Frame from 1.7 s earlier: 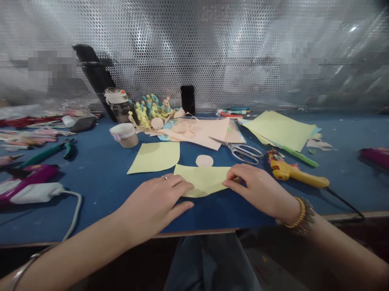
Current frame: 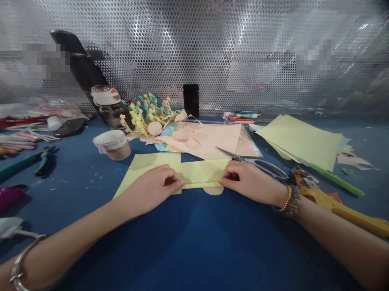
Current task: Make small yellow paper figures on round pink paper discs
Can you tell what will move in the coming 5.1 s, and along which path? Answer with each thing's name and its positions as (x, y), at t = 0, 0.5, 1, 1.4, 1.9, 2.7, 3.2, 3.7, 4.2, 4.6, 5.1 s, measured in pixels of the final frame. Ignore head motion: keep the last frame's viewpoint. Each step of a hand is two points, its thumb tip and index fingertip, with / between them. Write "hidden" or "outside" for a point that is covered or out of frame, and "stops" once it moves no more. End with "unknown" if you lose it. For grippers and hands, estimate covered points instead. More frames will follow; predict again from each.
left hand: (184, 180)/(174, 190) (193, 190)/(197, 178) (214, 249)/(219, 198) (215, 252)/(218, 199) (218, 253)/(217, 199) (214, 251)/(211, 195) (209, 247)/(206, 197) (207, 244)/(208, 197) (206, 238)/(203, 197) (192, 219)/(181, 198) (183, 182)/(175, 177)
right hand: (221, 180)/(227, 185) (221, 180)/(227, 184) (220, 180)/(226, 184) (220, 180)/(225, 185) (222, 178)/(227, 184) (225, 203)/(210, 188) (222, 203)/(208, 189) (218, 203)/(204, 186) (216, 202)/(211, 196) (237, 201)/(239, 210) (241, 186)/(250, 198)

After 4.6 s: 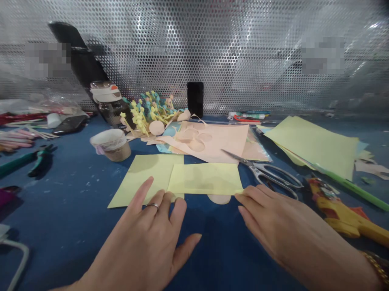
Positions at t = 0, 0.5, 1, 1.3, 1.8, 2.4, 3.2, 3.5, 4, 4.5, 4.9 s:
yellow rectangular paper sheet: (205, 179) (210, 181) (214, 176) (197, 138) (215, 148) (223, 164) (200, 139) (201, 138) (199, 136) (214, 147) (225, 168)
left hand: (196, 233)/(184, 206) (187, 190)/(178, 183) (203, 188)/(198, 169) (196, 153)/(190, 146) (218, 167)/(211, 156) (225, 182)/(216, 168) (211, 159)/(205, 148) (215, 164)/(208, 149) (214, 164)/(206, 148) (221, 175)/(216, 159) (227, 197)/(224, 179)
right hand: (248, 213)/(250, 223) (251, 195)/(261, 209) (240, 146)/(237, 154) (261, 131)/(251, 130) (217, 166)/(227, 168) (268, 133)/(252, 146) (215, 183)/(217, 178) (216, 179)/(220, 178) (218, 191)/(214, 176) (229, 161)/(232, 160) (267, 133)/(259, 136)

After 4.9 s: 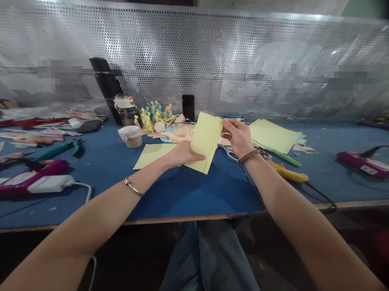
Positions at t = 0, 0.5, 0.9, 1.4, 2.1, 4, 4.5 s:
yellow rectangular paper sheet: (204, 142) (200, 136) (203, 139) (191, 126) (177, 123) (155, 107) (159, 107)
silver scissors: (230, 151) (230, 151) (230, 151) (230, 151) (235, 143) (197, 142) (194, 143)
left hand: (206, 158)/(205, 152) (203, 151)/(201, 144) (204, 155)/(203, 148) (196, 141)/(192, 136) (186, 134)/(182, 130) (171, 121)/(169, 117) (175, 122)/(174, 121)
right hand: (222, 120)/(221, 123) (207, 140)/(209, 139) (219, 123)/(219, 128) (208, 147)/(207, 146) (230, 142)/(237, 148) (199, 142)/(205, 153) (200, 139)/(205, 152)

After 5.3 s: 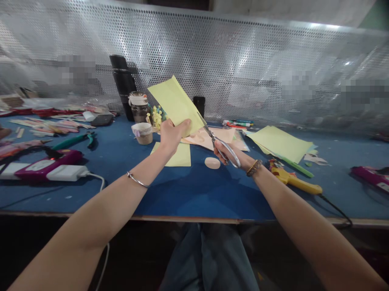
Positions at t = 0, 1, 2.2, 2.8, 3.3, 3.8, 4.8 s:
yellow rectangular paper sheet: (176, 107) (176, 106) (183, 109) (185, 111) (186, 111) hidden (189, 114)
left hand: (190, 122)/(188, 121) (190, 122)/(188, 120) (196, 125)/(194, 121) stops

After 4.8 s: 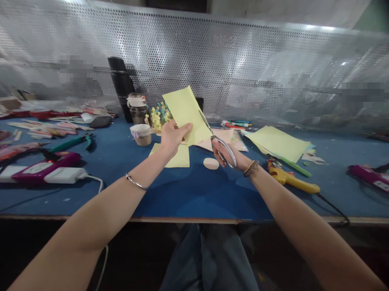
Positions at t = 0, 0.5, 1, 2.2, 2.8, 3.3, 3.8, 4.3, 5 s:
yellow rectangular paper sheet: (187, 116) (188, 116) (190, 118) (194, 122) (194, 123) (196, 129) (198, 131) (198, 131) (202, 136)
left hand: (193, 126)/(190, 124) (192, 125)/(190, 123) (195, 127)/(192, 125) (199, 129)/(197, 126) (198, 126)/(195, 125) (195, 127)/(192, 125) (197, 128)/(195, 126) (197, 129)/(195, 126) (201, 132)/(199, 129)

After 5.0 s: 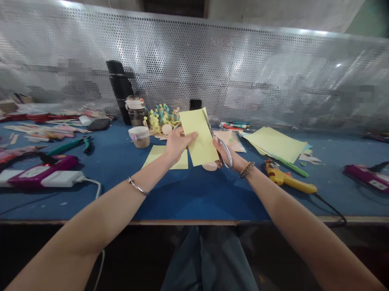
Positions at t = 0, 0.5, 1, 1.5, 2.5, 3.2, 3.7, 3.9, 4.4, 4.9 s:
yellow rectangular paper sheet: (199, 137) (200, 140) (201, 141) (202, 142) (197, 140) (179, 154) stops
silver scissors: (217, 141) (217, 141) (217, 141) (218, 142) (217, 141) (239, 144) (250, 155) (250, 155) hidden hidden
narrow yellow paper strip: hidden hidden hidden hidden hidden (209, 149) (206, 147) (208, 148) (214, 166) (204, 159)
left hand: (199, 134)/(197, 131) (195, 129)/(193, 128) (196, 131)/(194, 128) (197, 132)/(195, 128) (191, 129)/(189, 127) (202, 156)/(205, 145) (204, 159)/(208, 154) (205, 153)/(210, 144) (215, 153)/(217, 158) (213, 157)/(215, 162)

